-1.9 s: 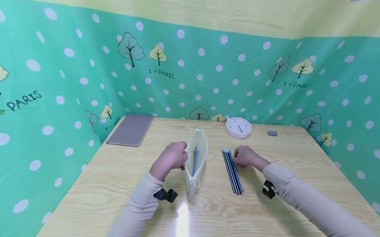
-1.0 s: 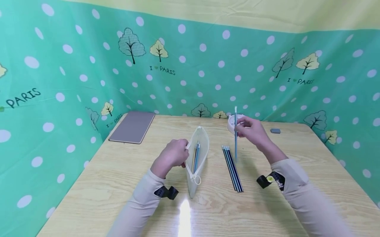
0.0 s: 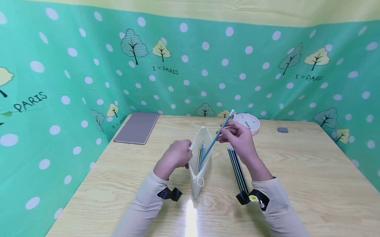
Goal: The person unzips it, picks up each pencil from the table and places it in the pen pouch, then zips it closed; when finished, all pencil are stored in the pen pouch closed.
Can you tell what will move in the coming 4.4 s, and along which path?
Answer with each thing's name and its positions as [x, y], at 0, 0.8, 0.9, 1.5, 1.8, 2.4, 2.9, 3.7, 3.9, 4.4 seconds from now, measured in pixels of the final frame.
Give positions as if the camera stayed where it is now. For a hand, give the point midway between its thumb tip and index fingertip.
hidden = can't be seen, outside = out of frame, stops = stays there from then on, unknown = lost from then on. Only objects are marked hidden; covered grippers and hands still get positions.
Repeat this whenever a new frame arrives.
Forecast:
teal blue pencil: [215, 140] [204, 150] [204, 150] [202, 158] [202, 158] hidden hidden hidden hidden hidden
dark blue pencil: [241, 170] [241, 170] [241, 170] [241, 170] [241, 170] [244, 171] [238, 138] [216, 139] [212, 143] [207, 146]
right hand: [219, 129] [204, 145] [204, 147] [230, 147] [238, 160] [238, 159] [241, 126] [222, 126] [217, 130] [208, 135]

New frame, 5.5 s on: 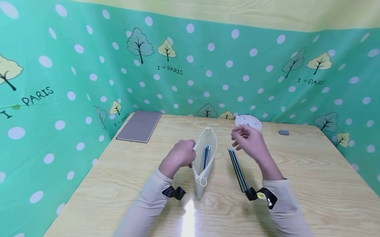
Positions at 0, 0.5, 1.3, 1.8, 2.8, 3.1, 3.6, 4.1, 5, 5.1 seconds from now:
dark blue pencil: [240, 170] [240, 170] [241, 163] [236, 134] [224, 136] [216, 144] [212, 145] [208, 149] [208, 158] [208, 158]
right hand: [230, 134] [238, 157] [237, 152] [238, 123] [231, 125] [221, 128] [217, 131] [209, 140] [219, 138] [223, 137]

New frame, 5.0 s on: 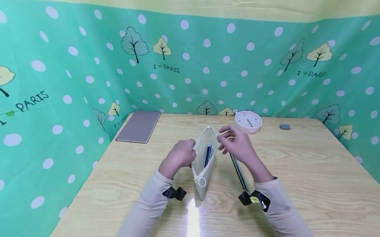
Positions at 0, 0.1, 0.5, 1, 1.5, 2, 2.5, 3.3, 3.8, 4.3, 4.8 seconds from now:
light blue pencil: [240, 170] [240, 170] [240, 170] [239, 168] [238, 130] [231, 131] [215, 142] [209, 147] [209, 156] [209, 156] hidden
black pencil: [237, 170] [237, 170] [237, 170] [237, 170] [237, 170] [237, 170] [237, 170] [237, 170] [237, 170] [235, 167] [235, 161]
right hand: [218, 135] [223, 135] [235, 153] [234, 155] [243, 118] [237, 120] [218, 130] [210, 135] [224, 132] [229, 154] [228, 148]

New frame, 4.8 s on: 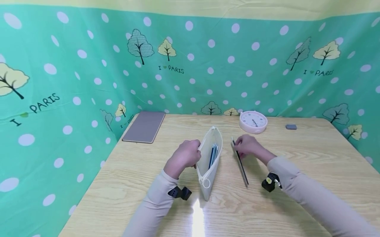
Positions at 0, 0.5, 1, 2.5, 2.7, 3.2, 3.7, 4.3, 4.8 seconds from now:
translucent zippered pen pouch: [209, 163] [209, 164] [209, 163] [212, 154] [212, 153] [226, 141] [238, 142] [245, 146] [226, 154]
black pencil: [240, 161] [234, 134] [232, 137] hidden hidden hidden hidden hidden hidden
left hand: [198, 152] [199, 152] [199, 152] [199, 152] [199, 150] [211, 149] [212, 159] [211, 155] [200, 152]
right hand: [233, 148] [239, 119] [238, 124] [203, 184] [203, 181] [213, 162] [212, 156] [210, 148] [222, 146]

